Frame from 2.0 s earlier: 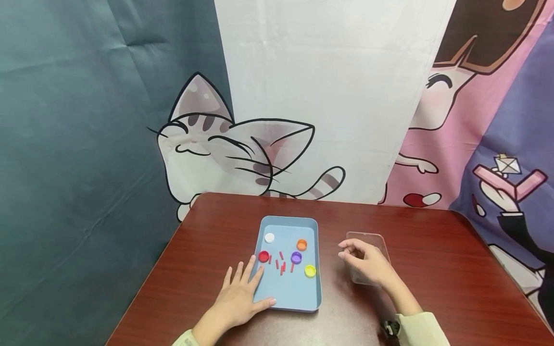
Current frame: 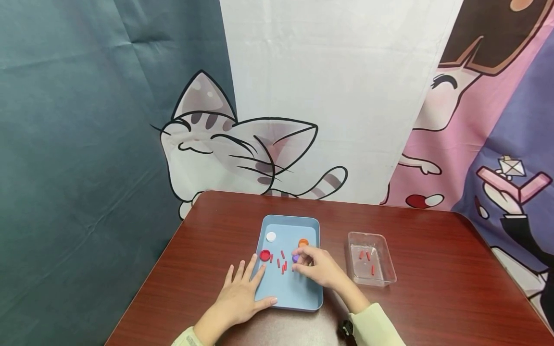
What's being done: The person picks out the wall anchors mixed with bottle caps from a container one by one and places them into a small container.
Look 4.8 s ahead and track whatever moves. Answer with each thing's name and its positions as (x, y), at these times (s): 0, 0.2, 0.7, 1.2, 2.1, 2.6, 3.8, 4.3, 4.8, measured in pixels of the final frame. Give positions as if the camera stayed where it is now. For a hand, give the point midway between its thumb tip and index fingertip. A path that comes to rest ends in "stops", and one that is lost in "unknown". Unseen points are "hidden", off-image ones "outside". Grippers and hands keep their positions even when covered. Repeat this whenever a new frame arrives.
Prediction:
red wall anchor: (286, 265) (286, 265) (286, 265) (286, 265) (286, 264) (286, 263) (295, 258) (303, 256) (316, 255)
right hand: (292, 265) (290, 267) (287, 269) (285, 270) (285, 268) (286, 268) (295, 262) (303, 260) (316, 258)

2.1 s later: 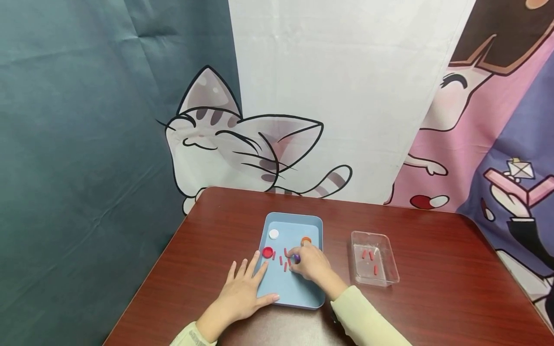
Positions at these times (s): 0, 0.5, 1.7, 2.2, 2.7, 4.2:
red wall anchor: (289, 262) (289, 261) (298, 256) (306, 254) (319, 254) (372, 256)
right hand: (288, 265) (288, 265) (298, 260) (306, 259) (319, 257) (375, 260)

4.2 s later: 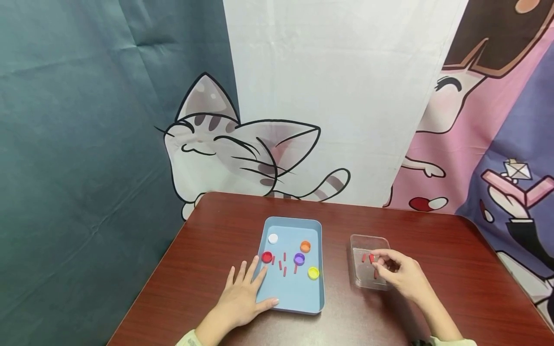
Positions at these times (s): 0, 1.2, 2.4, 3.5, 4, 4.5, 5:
red wall anchor: (371, 259) hidden (371, 273) stops
right hand: (374, 263) (360, 260) (299, 266) (285, 271) (285, 274) stops

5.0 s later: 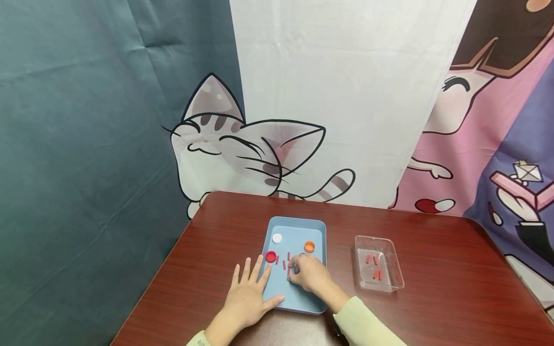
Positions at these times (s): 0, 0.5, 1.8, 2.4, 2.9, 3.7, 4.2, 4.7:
red wall anchor: (289, 271) (288, 270) (335, 257) (358, 258) (369, 258) hidden hidden (361, 269)
right hand: (289, 276) (289, 276) (336, 263) (360, 262) (371, 262) (340, 258) (319, 257) (303, 260)

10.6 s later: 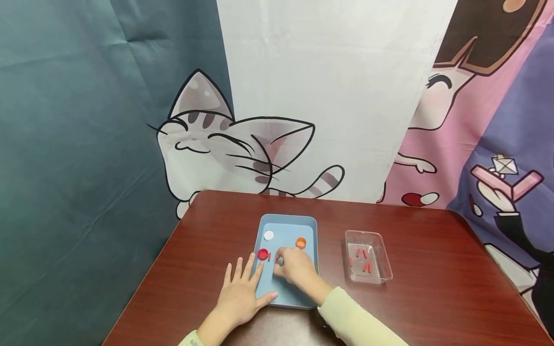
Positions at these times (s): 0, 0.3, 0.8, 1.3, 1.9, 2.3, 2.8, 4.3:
red wall anchor: (276, 260) (283, 256) (298, 252) (320, 248) (348, 246) (361, 250) (357, 263) (357, 263)
right hand: (277, 267) (283, 263) (298, 257) (320, 251) (350, 250) (363, 254) (360, 253) (300, 251)

